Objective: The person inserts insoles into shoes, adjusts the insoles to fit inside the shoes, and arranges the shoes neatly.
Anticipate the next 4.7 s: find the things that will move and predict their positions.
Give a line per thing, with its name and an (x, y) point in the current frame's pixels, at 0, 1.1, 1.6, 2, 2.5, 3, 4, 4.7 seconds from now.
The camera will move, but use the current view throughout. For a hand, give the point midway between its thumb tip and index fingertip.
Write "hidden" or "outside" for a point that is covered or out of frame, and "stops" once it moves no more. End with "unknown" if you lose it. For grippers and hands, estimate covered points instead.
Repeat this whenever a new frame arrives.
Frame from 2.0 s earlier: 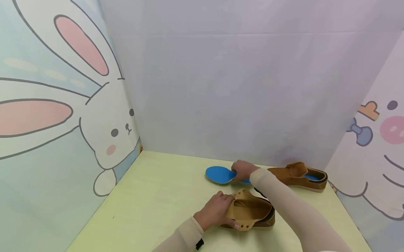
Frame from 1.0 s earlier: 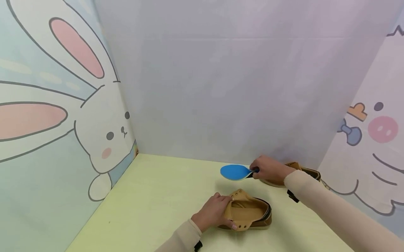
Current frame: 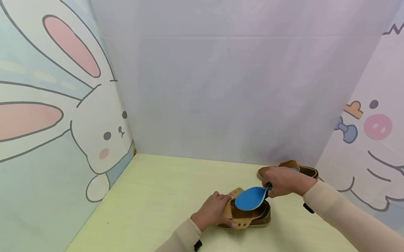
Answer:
blue insole: (258, 195) (253, 200) (253, 202) (248, 204) (244, 207) (241, 208) (236, 210) (234, 211)
right hand: (275, 192) (267, 201) (264, 201) (260, 204) (255, 208) (251, 210) (244, 213) (240, 214)

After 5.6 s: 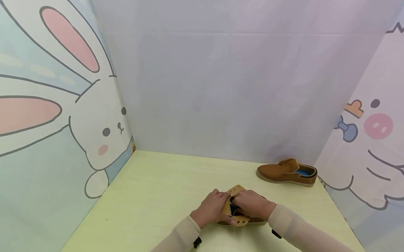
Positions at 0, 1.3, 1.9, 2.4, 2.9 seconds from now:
right hand: (237, 213) (242, 218) (249, 219) (251, 217) (261, 218)

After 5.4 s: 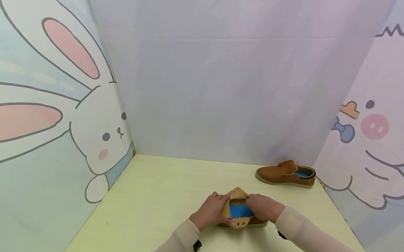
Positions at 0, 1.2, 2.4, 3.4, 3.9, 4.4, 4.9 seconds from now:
left hand: (234, 214) (234, 215) (234, 215) (234, 213) (233, 208) (231, 204) (231, 204)
right hand: (255, 214) (243, 221) (253, 223) (243, 194) (242, 195) (242, 195) (243, 198)

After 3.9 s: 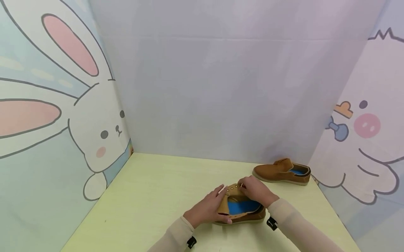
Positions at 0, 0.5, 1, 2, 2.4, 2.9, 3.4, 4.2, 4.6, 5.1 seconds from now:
left hand: (232, 205) (230, 201) (230, 200) (231, 203) (234, 209) (231, 207) (230, 208) (220, 204) (207, 195) (199, 194)
right hand: (240, 192) (240, 192) (241, 195) (238, 193) (235, 198) (243, 201) (245, 201) (236, 203) (239, 204) (243, 211)

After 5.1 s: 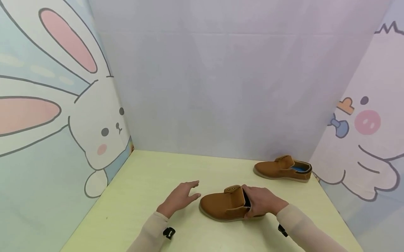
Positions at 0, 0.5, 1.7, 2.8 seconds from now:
brown leather shoe: (232, 205) (235, 203) (282, 191) (287, 189)
right hand: (244, 208) (248, 205) (296, 191) (303, 190)

